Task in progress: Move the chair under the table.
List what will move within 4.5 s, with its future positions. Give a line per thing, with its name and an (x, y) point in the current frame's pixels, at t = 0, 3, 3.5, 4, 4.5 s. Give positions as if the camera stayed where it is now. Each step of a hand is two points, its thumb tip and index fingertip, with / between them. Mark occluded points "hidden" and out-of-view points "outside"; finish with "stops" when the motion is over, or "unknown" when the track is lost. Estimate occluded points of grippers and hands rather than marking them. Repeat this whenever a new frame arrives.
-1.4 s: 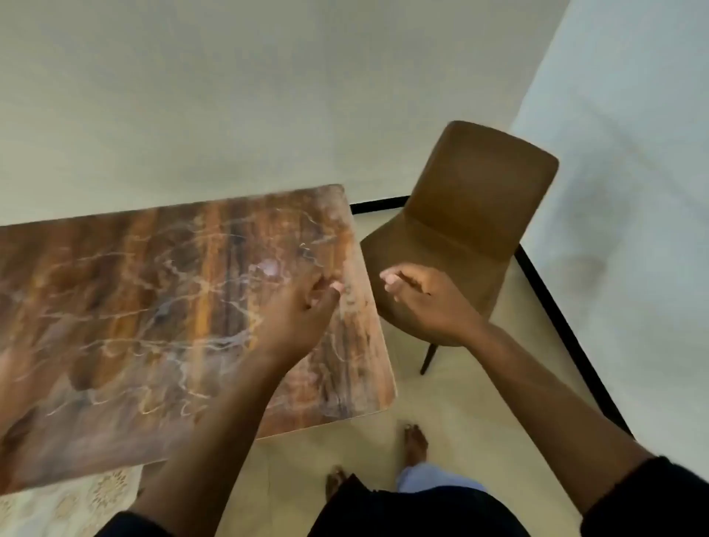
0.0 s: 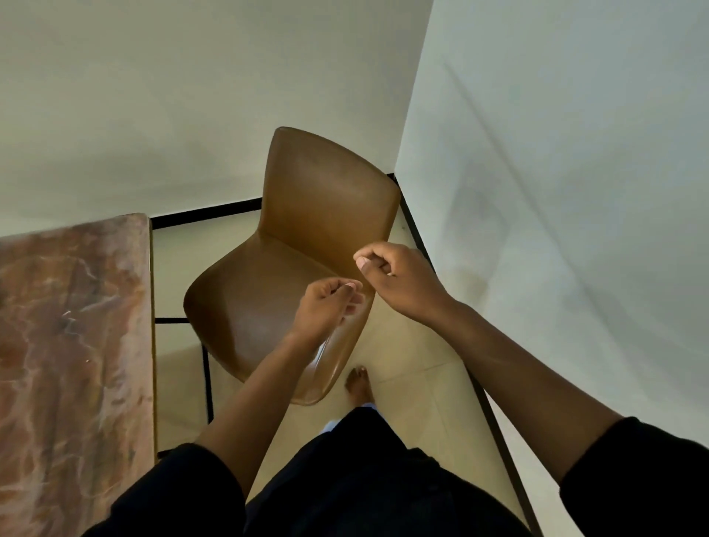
brown chair: (294, 255) (295, 290) (278, 310) (288, 318) (286, 319)
left hand: (348, 286)/(362, 289) (356, 312)/(357, 318) (316, 357)/(321, 357) (328, 363)/(334, 367) (326, 360)/(332, 366)
right hand: (363, 259)/(356, 259) (277, 189)/(280, 188) (281, 210)/(287, 211) (287, 221)/(293, 220) (292, 232)/(297, 229)

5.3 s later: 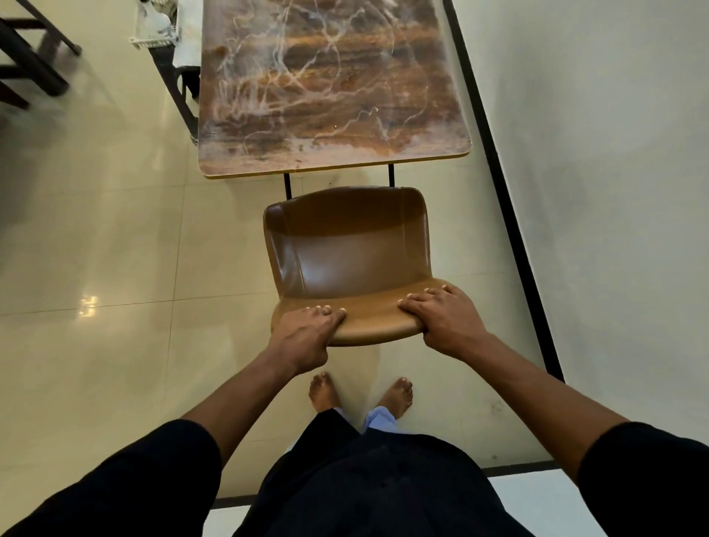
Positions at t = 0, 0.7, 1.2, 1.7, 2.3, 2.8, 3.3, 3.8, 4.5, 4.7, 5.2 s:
brown chair: (354, 271) (350, 273) (350, 272) (324, 267) (324, 267) (324, 267) (324, 267) (324, 267) hidden hidden hidden
left hand: (321, 337)/(343, 303) (303, 333)/(333, 303) (306, 336)/(334, 303) (347, 316)/(346, 303) (486, 245)/(491, 243) (591, 167)/(592, 171) (556, 41)/(557, 49) outside outside outside outside
right hand: (423, 326)/(396, 300) (408, 328)/(383, 300) (411, 335)/(387, 308) (375, 319)/(380, 303) (546, 245)/(531, 250) (659, 160)/(640, 171) (608, 25)/(596, 36) outside outside outside outside

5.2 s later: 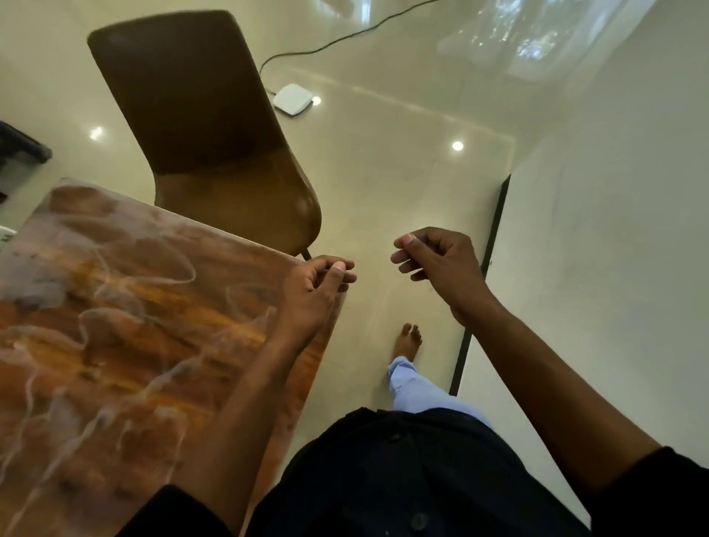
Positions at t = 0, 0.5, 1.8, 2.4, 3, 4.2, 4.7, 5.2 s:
brown chair: (216, 150) (216, 150) (216, 150) (216, 150) (216, 136) (223, 139) (250, 148) (270, 161)
left hand: (335, 262)/(349, 263) (342, 124)/(356, 122) outside (172, 56)/(175, 50) (228, 77)/(245, 91) (253, 87)/(274, 92) (291, 109)/(311, 114) (318, 133)/(339, 142)
right hand: (409, 237)/(399, 245) (383, 82)/(380, 94) outside (146, 50)/(152, 59) (136, 89)/(134, 105) (142, 88)/(138, 91) (186, 83)/(185, 87) (219, 89)/(219, 95)

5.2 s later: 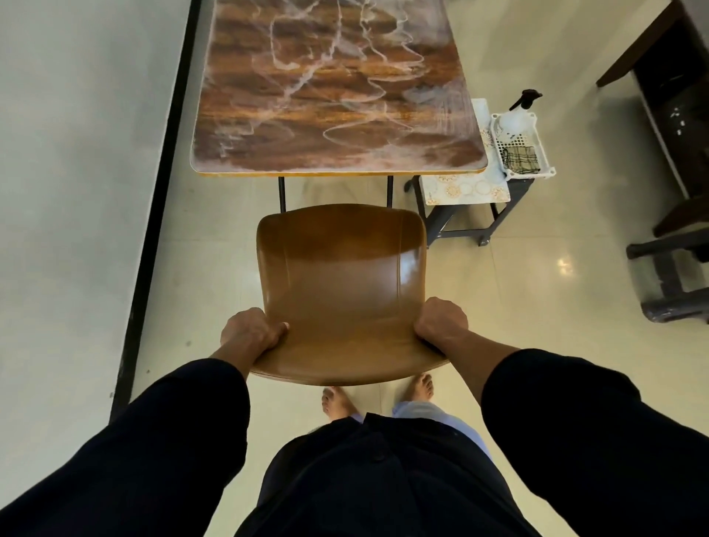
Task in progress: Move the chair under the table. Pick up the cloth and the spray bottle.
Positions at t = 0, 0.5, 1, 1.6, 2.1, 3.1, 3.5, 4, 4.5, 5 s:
brown chair: (346, 297) (346, 300) (349, 301) (350, 288) (349, 281) (356, 290) (356, 290) (356, 289) (313, 284) (313, 284)
left hand: (286, 323)/(260, 330) (298, 319)/(286, 318) (350, 399)/(355, 353) (334, 362)/(356, 326) (331, 350)/(355, 319) (333, 356)/(358, 326) (342, 354)/(367, 324) (361, 373)/(365, 332) (415, 326)/(414, 317) (561, 263)/(561, 258)
right hand: (428, 318)/(428, 319) (409, 325)/(415, 326) (382, 400)/(371, 351) (410, 371)/(389, 344) (402, 351)/(382, 327) (405, 358)/(381, 335) (406, 358)/(384, 338) (394, 365)/(383, 336) (442, 315)/(434, 309) (594, 269)/(585, 271)

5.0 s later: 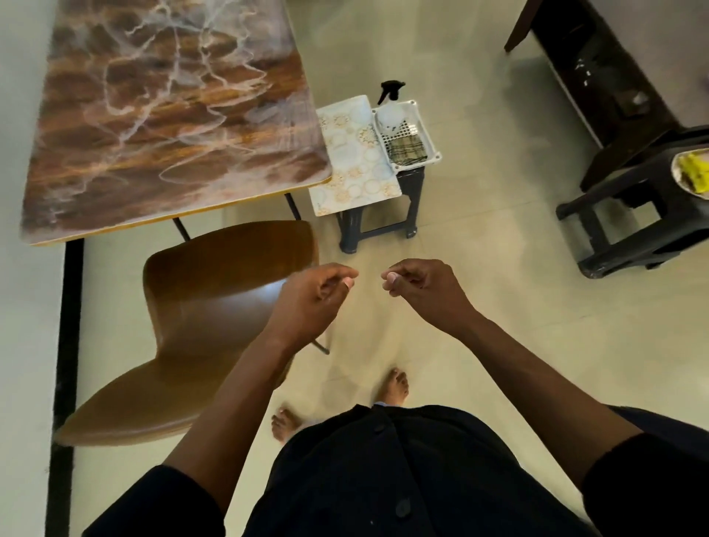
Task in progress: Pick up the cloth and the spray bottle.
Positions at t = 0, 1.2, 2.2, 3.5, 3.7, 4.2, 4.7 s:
left hand: (348, 280)/(356, 272) (540, 37)/(544, 47) outside outside outside (428, 5)/(419, 7) (429, 99)/(425, 101)
right hand: (391, 276)/(386, 280) (562, 56)/(555, 61) outside outside outside (384, 2)/(383, 4) (398, 115)/(401, 119)

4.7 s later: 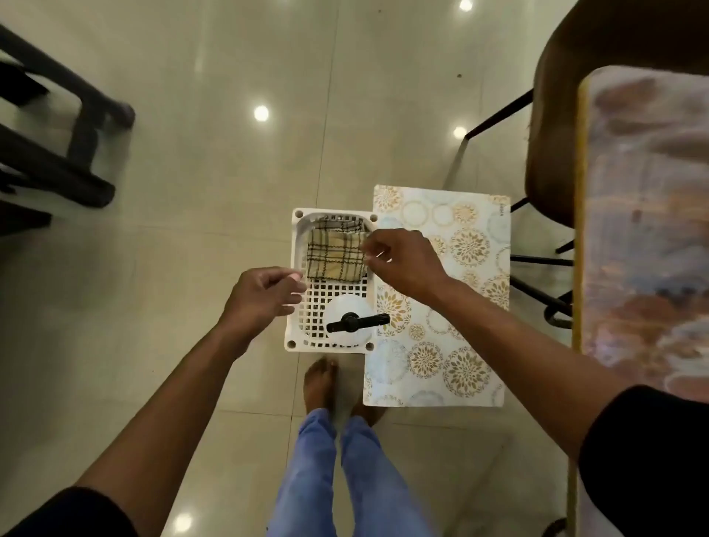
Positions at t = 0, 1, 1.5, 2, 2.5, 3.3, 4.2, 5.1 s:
beige plaid cloth: (336, 252) (329, 250) (325, 229) (309, 218) (351, 237) (363, 273) (407, 273) (421, 286)
left hand: (293, 275)/(302, 275) (303, 258)/(303, 258) (320, 247)/(301, 210) (276, 217)/(311, 216) (270, 211)/(296, 226) (304, 270)/(338, 263) (367, 332)/(376, 304) (367, 322)/(379, 307)
right hand: (368, 258)/(364, 252) (351, 246)/(344, 244) (344, 218)/(330, 217) (303, 266)/(308, 225) (375, 233)/(361, 209) (362, 274)/(356, 254) (399, 274)/(410, 260) (412, 293)/(419, 276)

